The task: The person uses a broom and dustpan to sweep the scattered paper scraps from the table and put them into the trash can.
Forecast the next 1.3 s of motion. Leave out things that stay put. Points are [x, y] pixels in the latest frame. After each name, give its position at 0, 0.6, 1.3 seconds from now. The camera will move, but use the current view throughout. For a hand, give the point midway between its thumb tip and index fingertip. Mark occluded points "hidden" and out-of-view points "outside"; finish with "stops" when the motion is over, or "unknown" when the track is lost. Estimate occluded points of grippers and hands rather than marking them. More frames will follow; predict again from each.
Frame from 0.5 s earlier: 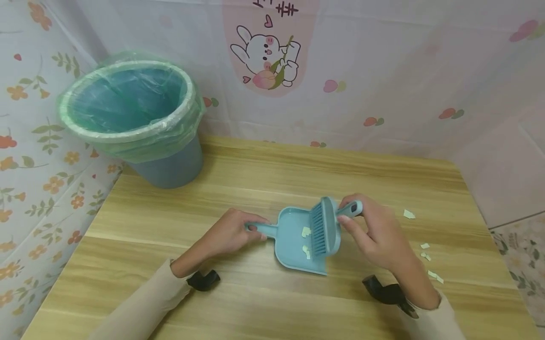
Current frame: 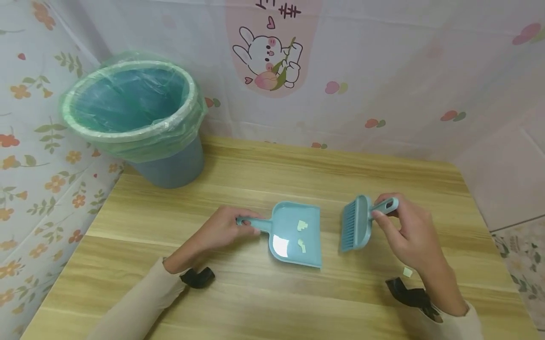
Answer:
light blue dustpan: [291, 232] [268, 191] [215, 128]
notched pale green paper scrap: [302, 226] [280, 186] [229, 123]
narrow pale green paper scrap: [301, 246] [281, 206] [235, 142]
left hand: [264, 228] [233, 189] [170, 131]

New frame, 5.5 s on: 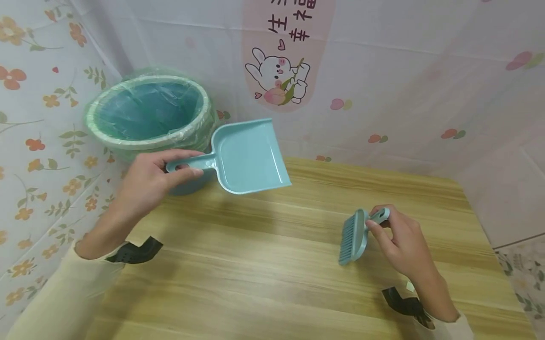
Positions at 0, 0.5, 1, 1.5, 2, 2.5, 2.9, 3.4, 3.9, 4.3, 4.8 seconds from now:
light blue dustpan: [244, 158] [283, 216] [303, 237] [307, 240] stops
light blue hand brush: [358, 234] [356, 234] [354, 233] [355, 233] [418, 221] [471, 253] [434, 241] [419, 226] [393, 230] [412, 234] [383, 226]
angular pale green paper scrap: hidden hidden hidden hidden hidden [412, 229] [412, 229] [387, 220] [377, 229] [372, 233] [371, 231]
small pale green paper scrap: hidden hidden hidden hidden [429, 260] [429, 260] [425, 259] [396, 248] [395, 250] [394, 251] hidden
small pale green paper scrap: hidden hidden hidden hidden [429, 272] [429, 272] [424, 265] [399, 255] [399, 256] [399, 256] hidden
left hand: [204, 165] [253, 215] [277, 232] [282, 234] stops
right hand: [375, 219] [371, 218] [367, 217] [370, 216] [447, 205] [493, 232] [443, 226] [426, 214] [401, 220] [422, 219] [392, 220]

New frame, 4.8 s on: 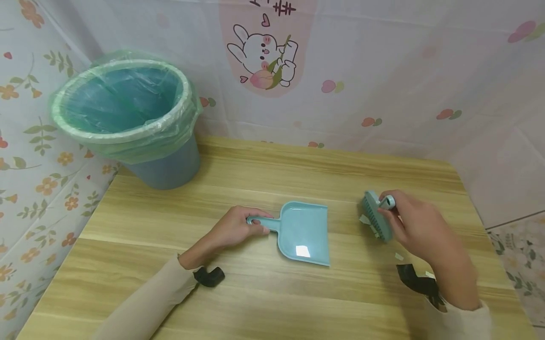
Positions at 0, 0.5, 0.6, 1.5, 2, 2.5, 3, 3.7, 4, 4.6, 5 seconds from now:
light blue hand brush: [377, 214] [359, 223] [355, 224] [342, 217] [325, 217] [340, 222] [330, 214] [341, 215] [355, 213] [449, 251] [454, 262]
angular pale green paper scrap: [364, 219] [344, 226] [341, 227] [305, 229] stops
right hand: [387, 208] [365, 215] [361, 215] [356, 210] [343, 212] [349, 213] [350, 210] [354, 209] [373, 208] [464, 238] [468, 248]

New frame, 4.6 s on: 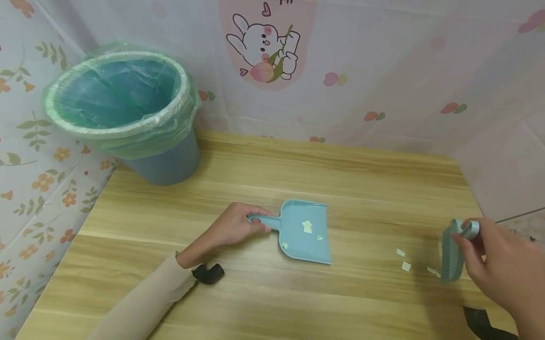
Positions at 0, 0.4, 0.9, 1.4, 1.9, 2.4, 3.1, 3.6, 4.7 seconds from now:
light blue dustpan: [300, 230] [299, 230] [299, 230] [299, 230] [299, 230] [300, 230] [297, 231] [293, 230] [286, 221]
light blue hand brush: [453, 248] [457, 260] [415, 247] [377, 230] [352, 224] [338, 222] [348, 224] [328, 219] [342, 221]
angular pale green paper scrap: [307, 227] [307, 227] [307, 227] [307, 227] [307, 227] [307, 227] [307, 227] [300, 226] [295, 218]
long pale green paper scrap: [433, 272] [433, 272] [403, 259] hidden hidden hidden [319, 227] [310, 225] [302, 220]
small rectangular pale green paper scrap: [400, 252] [400, 252] [397, 251] [366, 236] [343, 230] hidden hidden hidden [315, 242]
square pale green paper scrap: [406, 266] [406, 266] [401, 264] [368, 253] [345, 247] [331, 246] [320, 250] stops
left hand: [274, 225] [274, 225] [274, 226] [274, 226] [274, 226] [275, 226] [272, 224] [268, 223] [258, 215]
right hand: [468, 235] [472, 246] [427, 245] [384, 222] [357, 216] [345, 213] [357, 214] [343, 209] [359, 208]

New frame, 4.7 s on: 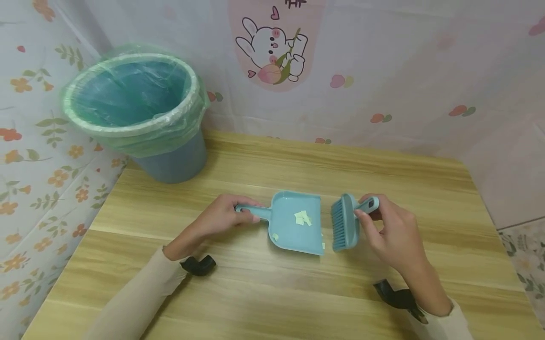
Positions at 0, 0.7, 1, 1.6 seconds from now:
light blue dustpan: [291, 221] [274, 179] [262, 160] [209, 107]
angular pale green paper scrap: [301, 217] [285, 175] [274, 156] [223, 102]
long pale green paper scrap: [307, 220] [293, 178] [283, 159] [234, 103]
left hand: [263, 215] [236, 177] [221, 158] [157, 109]

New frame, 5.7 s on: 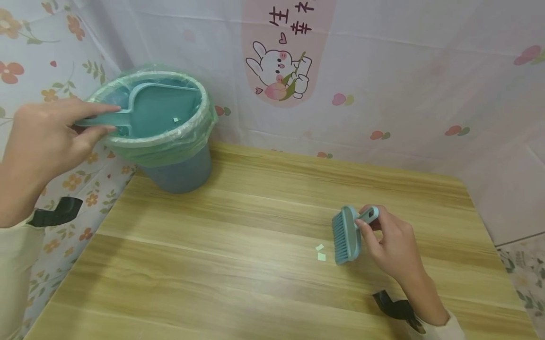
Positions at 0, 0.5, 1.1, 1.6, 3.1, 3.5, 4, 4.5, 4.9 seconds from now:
light blue dustpan: [157, 111] [158, 110] [145, 76] [155, 71] [289, 234] [288, 237] [289, 237] [289, 237] [284, 236]
light blue hand brush: [348, 233] [347, 235] [348, 235] [348, 235] [347, 231] [345, 232] [330, 231] [331, 222] [332, 230]
small rectangular pale green paper scrap: [319, 247] [319, 247] [319, 247] [319, 247] [319, 247] [319, 247] [318, 247] [305, 241] [301, 241]
left hand: [117, 118] [116, 113] [96, 83] [104, 85] [263, 229] stops
right hand: [364, 218] [363, 220] [363, 218] [363, 218] [362, 216] [357, 216] [342, 217] stops

